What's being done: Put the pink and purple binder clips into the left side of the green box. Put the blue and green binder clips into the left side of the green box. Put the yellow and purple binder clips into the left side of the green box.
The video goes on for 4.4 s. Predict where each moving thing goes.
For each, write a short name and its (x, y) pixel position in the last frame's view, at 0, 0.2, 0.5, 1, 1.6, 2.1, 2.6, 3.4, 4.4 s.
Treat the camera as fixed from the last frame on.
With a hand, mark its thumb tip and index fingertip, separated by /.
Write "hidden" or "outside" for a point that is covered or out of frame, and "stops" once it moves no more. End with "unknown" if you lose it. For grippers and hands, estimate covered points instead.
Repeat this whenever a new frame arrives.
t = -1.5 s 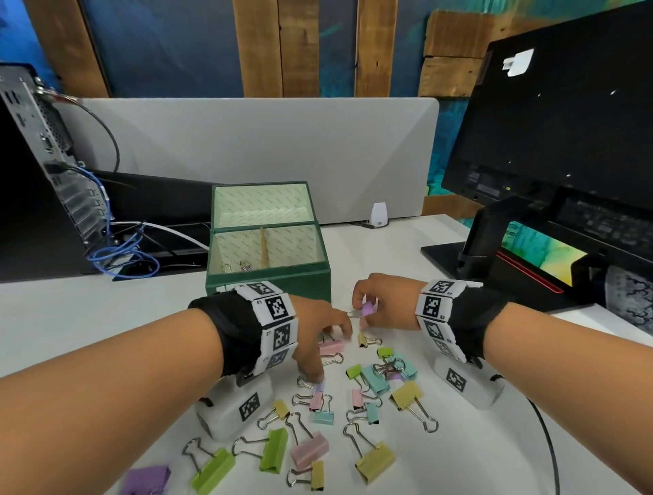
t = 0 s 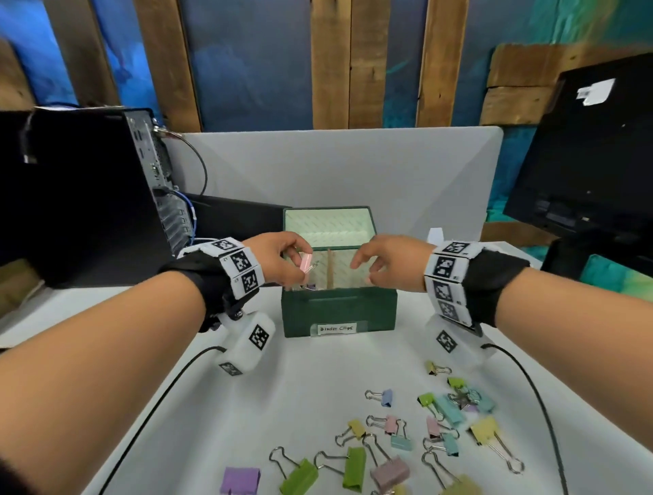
small blue binder clip: (387, 397) (387, 397) (387, 397) (387, 397) (390, 389) (369, 376) (350, 365) (351, 277) hidden
small green binder clip: (456, 383) (456, 383) (456, 383) (456, 383) (440, 385) (438, 381) (423, 328) hidden hidden
left hand: (304, 280)/(314, 255) (309, 278)/(319, 247) (332, 292)/(342, 273) (399, 418)/(420, 395) (393, 413)/(410, 395) (373, 387)/(377, 372) (354, 384)/(361, 375) (360, 290)/(361, 284) (371, 430)/(391, 410)
right hand: (367, 276)/(348, 269) (402, 310)/(388, 304) (433, 356)/(413, 348) (457, 384)/(414, 376) (458, 400)/(413, 374) (443, 388)/(424, 379) (423, 333)/(421, 329) (431, 353)/(409, 357) (440, 411)/(395, 398)

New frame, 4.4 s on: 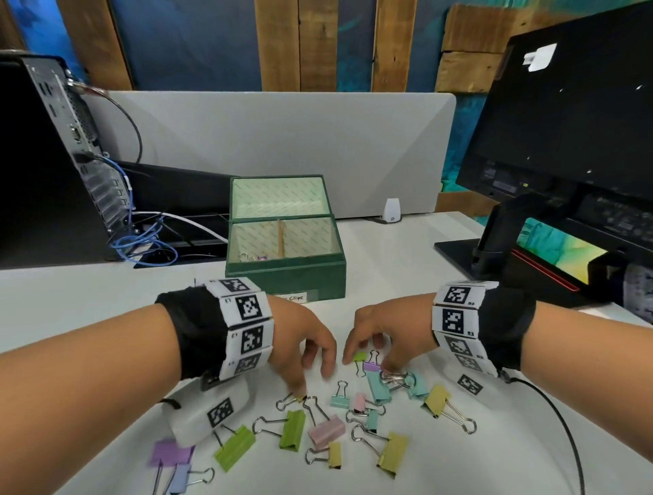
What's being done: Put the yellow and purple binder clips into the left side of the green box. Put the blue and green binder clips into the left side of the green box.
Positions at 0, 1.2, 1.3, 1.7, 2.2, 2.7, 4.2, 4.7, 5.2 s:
small green binder clip: (359, 356) (390, 338) (393, 337) (394, 337) (393, 328) (391, 321) hidden hidden hidden
small purple binder clip: (371, 365) (387, 349) (388, 347) (385, 343) (387, 340) (384, 334) hidden hidden hidden
small yellow binder clip: (299, 396) (326, 368) hidden hidden hidden hidden hidden hidden hidden
small teal binder clip: (340, 401) (340, 401) (340, 401) (337, 385) (334, 366) hidden (319, 349) stops
tangled teal binder clips: (392, 386) (392, 386) (392, 386) (392, 386) (392, 386) (392, 386) (392, 386) (392, 386) (367, 399)
large purple binder clip: (171, 452) (171, 452) (171, 452) (171, 452) (171, 452) (171, 452) (171, 452) (171, 452) (225, 414)
large green binder clip: (235, 447) (235, 447) (235, 447) (235, 447) (235, 447) (235, 447) (235, 447) (234, 452) (254, 437)
large yellow binder clip: (437, 400) (437, 400) (437, 400) (437, 400) (437, 400) (437, 400) (437, 400) (448, 427) (403, 413)
left hand: (311, 393)/(334, 373) (326, 371)/(344, 364) (337, 384)/(356, 363) (358, 408)/(388, 368) (327, 366)/(341, 364) (312, 366)/(324, 354) (336, 259)/(330, 254) (218, 447)/(234, 394) (227, 451)/(236, 420)
right hand: (380, 370)/(339, 361) (388, 366)/(377, 341) (388, 365)/(379, 340) (384, 362)/(375, 335) (385, 349)/(379, 338) (382, 340)/(378, 335) (387, 361)/(367, 348) (419, 430)/(364, 366) (379, 411)/(349, 369)

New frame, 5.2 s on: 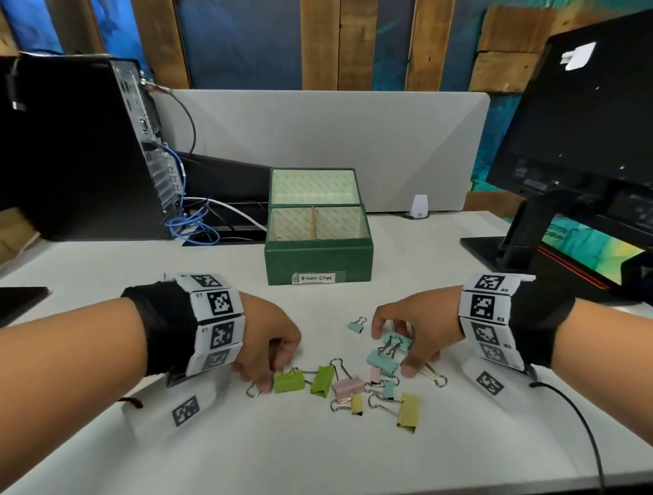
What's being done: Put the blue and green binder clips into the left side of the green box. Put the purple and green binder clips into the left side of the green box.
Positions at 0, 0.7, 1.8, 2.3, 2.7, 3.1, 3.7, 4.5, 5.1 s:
small teal binder clip: (355, 327) (355, 327) (355, 327) (355, 327) (355, 327) (355, 327) (355, 327) (356, 301) (377, 236)
small teal binder clip: (388, 389) (388, 389) (388, 389) (375, 327) (383, 319) (362, 267) hidden hidden hidden
tangled teal binder clips: (389, 354) (369, 326) (355, 304) stops
large purple binder clip: (264, 363) (316, 334) hidden hidden hidden hidden hidden (302, 317) (302, 317)
large green binder clip: (289, 381) (323, 355) (305, 342) stops
large green binder clip: (322, 381) (333, 355) (332, 346) stops
large pink binder clip: (348, 387) (354, 357) (355, 347) stops
large yellow binder clip: (420, 366) (397, 347) (411, 350) stops
large yellow binder clip: (408, 411) (386, 373) (380, 368) stops
left hand: (265, 393)/(273, 369) (331, 375)/(341, 328) (291, 349)/(313, 332) (296, 343)/(306, 332) (295, 339)/(303, 325) (294, 337)/(308, 332) (289, 340)/(298, 334) (338, 201)/(336, 194) (344, 337)/(354, 332)
right hand: (399, 375)/(372, 339) (385, 385)/(347, 303) (378, 343)/(344, 328) (380, 340)/(360, 334) (389, 323)/(385, 320) (360, 279)/(365, 271) (337, 241)/(328, 234) (357, 307)/(346, 305) (377, 239)/(370, 238)

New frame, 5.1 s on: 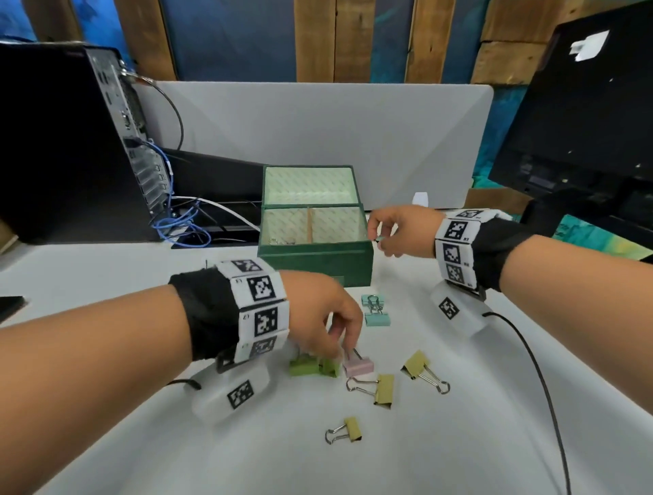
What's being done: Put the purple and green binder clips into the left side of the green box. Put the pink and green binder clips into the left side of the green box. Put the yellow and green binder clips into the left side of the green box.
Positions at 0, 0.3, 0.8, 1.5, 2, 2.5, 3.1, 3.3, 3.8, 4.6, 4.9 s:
small teal binder clip: (377, 240) (346, 226) hidden hidden hidden hidden hidden hidden hidden hidden hidden
tangled teal binder clips: (375, 311) (375, 311) (375, 311) (383, 309) (383, 307) (384, 306) (363, 258) (319, 219) hidden hidden hidden
large purple binder clip: (297, 328) (297, 328) (297, 328) (297, 328) (297, 328) (305, 316) (301, 289) (278, 247) (274, 209) hidden hidden
medium yellow binder clip: (353, 429) (354, 428) (350, 401) (343, 221) hidden hidden hidden hidden hidden hidden hidden
left hand: (343, 353)/(354, 347) (359, 429)/(368, 405) (345, 402)/(360, 387) (344, 216)/(344, 199) (317, 315)/(323, 299) (315, 332)/(317, 315) (305, 300)/(310, 293) (290, 258)/(288, 248) (280, 217)/(279, 206) (317, 366)/(326, 327) (341, 386)/(352, 339)
right hand: (378, 243)/(370, 242) (351, 222)/(340, 211) (375, 291)/(361, 288) (378, 317)/(361, 308) (377, 314)/(368, 304) (378, 302)/(376, 297) (357, 251)/(359, 239) (317, 211)/(327, 205) (326, 225)/(324, 220) (407, 381)/(387, 350) (408, 387)/(394, 362)

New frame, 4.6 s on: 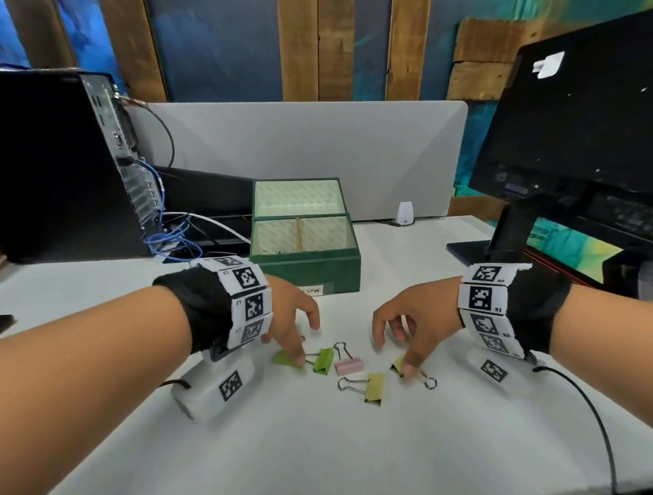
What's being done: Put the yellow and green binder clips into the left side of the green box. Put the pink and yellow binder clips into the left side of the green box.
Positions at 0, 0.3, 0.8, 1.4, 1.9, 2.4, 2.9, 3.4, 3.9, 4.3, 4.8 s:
large green binder clip: (287, 358) (290, 363) hidden hidden (246, 254) (283, 249) hidden hidden hidden hidden hidden
large green binder clip: (323, 360) (323, 360) (323, 360) (323, 360) (323, 360) (323, 360) (322, 349) (314, 350) (297, 225) hidden hidden
large pink binder clip: (349, 365) (349, 365) (349, 365) (349, 365) (349, 365) (349, 365) (323, 332) hidden hidden hidden hidden
large yellow binder clip: (401, 365) (396, 362) (396, 353) (360, 276) hidden hidden hidden hidden hidden hidden hidden
large yellow binder clip: (374, 388) (374, 388) (374, 388) (374, 388) (374, 388) (374, 388) (375, 381) (381, 338) (369, 300) (366, 268) (306, 222)
left hand: (309, 368)/(318, 331) (333, 386)/(343, 342) (315, 370)/(331, 347) (302, 353)/(302, 339) (271, 244)/(261, 235) (296, 238)/(288, 229) (323, 376)/(353, 338) (313, 364)/(323, 343) (304, 237)/(303, 220) (267, 245)/(263, 207) (257, 265)/(256, 226)
right hand: (395, 378)/(376, 350) (397, 385)/(383, 361) (394, 369)/(378, 346) (357, 290)/(343, 274) (307, 231)/(294, 217) (374, 364)/(344, 353) (382, 390)/(351, 388) (382, 352)/(368, 344) (372, 307)/(360, 302) (365, 275)/(355, 269) (303, 226)/(298, 219)

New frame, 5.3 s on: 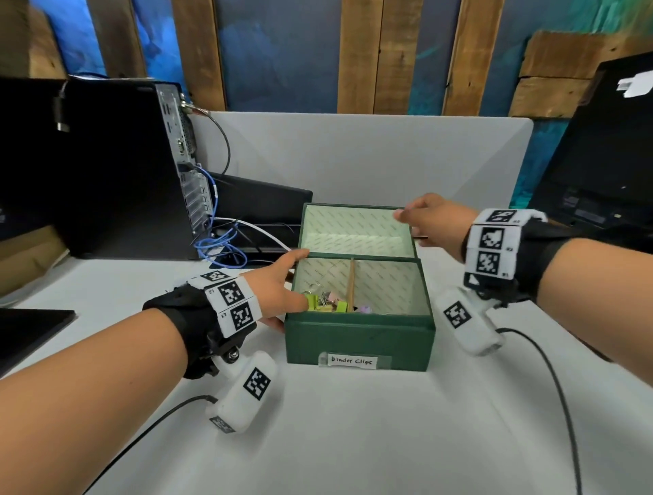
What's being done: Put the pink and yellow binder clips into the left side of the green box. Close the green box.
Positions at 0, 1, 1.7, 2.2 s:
green box with hinged lid: (358, 309) (366, 311) (360, 262) (360, 237)
left hand: (305, 306)/(308, 254) (301, 217)/(308, 239) (332, 236)/(324, 225) (336, 233)/(324, 219)
right hand: (389, 212)/(400, 215) (403, 304)/(385, 260) (389, 267)/(378, 228) (385, 256)/(374, 220)

